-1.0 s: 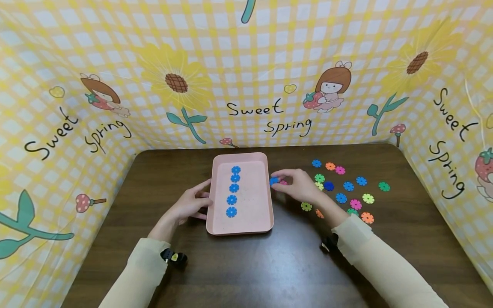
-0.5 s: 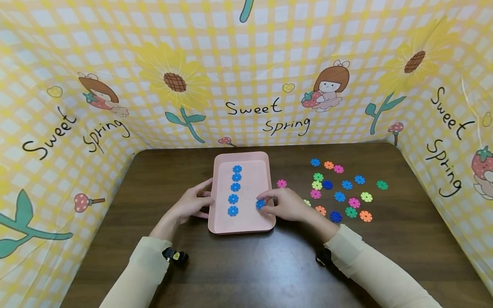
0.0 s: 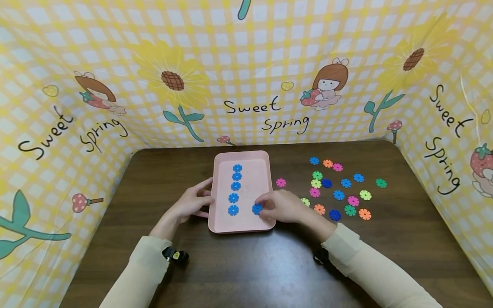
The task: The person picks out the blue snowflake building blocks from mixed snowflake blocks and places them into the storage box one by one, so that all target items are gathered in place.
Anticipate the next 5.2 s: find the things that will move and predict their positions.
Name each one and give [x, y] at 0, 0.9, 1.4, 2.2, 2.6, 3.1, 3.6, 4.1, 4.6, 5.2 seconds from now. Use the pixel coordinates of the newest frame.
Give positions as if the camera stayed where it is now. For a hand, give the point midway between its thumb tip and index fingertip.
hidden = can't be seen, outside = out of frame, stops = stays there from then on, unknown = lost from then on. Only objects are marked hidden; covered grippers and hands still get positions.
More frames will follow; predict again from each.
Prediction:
blue snowflake block: [338, 195] [338, 195] [338, 195] [339, 195] [338, 194] [333, 193] [314, 189] [284, 190] [261, 194] [256, 197]
right hand: [249, 208] [293, 191] [327, 189] [328, 196] [329, 194] [324, 190] [304, 189] [274, 189] [253, 193] [248, 195]

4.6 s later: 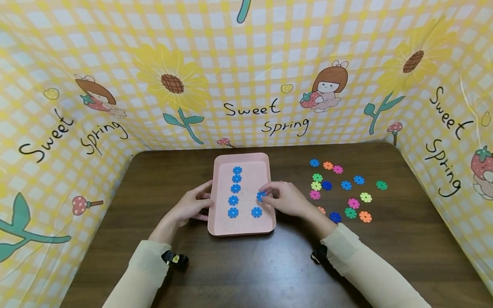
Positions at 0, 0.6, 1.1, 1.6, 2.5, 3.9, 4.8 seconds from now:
blue snowflake block: [347, 185] [347, 185] [347, 185] [346, 185] [346, 185] [343, 183] [302, 180]
right hand: [253, 196] [248, 197] [263, 184] [296, 175] [335, 181] [332, 180] [291, 179]

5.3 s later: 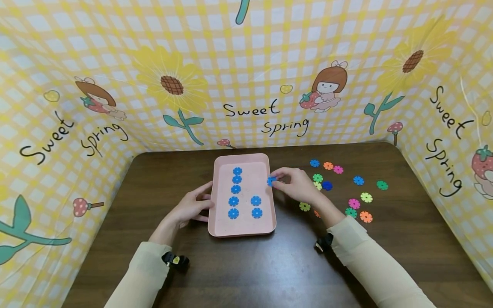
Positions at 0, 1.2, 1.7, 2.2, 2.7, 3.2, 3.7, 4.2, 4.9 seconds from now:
blue snowflake block: [272, 181] [255, 189] stops
blue snowflake block: [358, 181] [358, 181] [358, 181] [358, 181] [358, 180] [358, 180] [358, 181] [357, 180] [335, 176]
right hand: [263, 180] [249, 184] [268, 174] [301, 170] [334, 171] [347, 176] [347, 180] [344, 178] [323, 175]

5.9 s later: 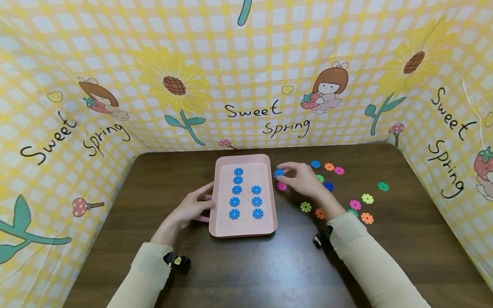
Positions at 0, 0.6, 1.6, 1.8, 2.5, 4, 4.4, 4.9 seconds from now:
blue snowflake block: [279, 173] [261, 174] [256, 179] stops
right hand: [269, 172] [250, 175] [252, 174] [262, 169] [295, 160] [304, 164] [304, 165] [298, 164]

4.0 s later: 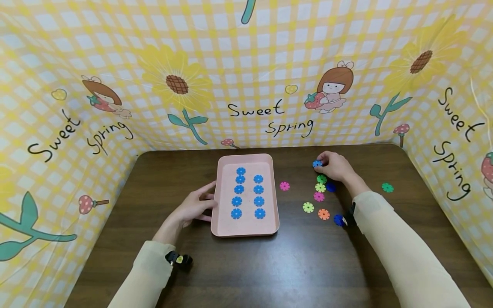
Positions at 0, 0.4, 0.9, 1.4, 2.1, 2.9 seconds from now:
blue snowflake block: [317, 163] [317, 165] [312, 164] [293, 162] [265, 166] [258, 170]
right hand: [307, 164] [307, 165] [301, 164] [283, 162] [256, 165] [249, 168]

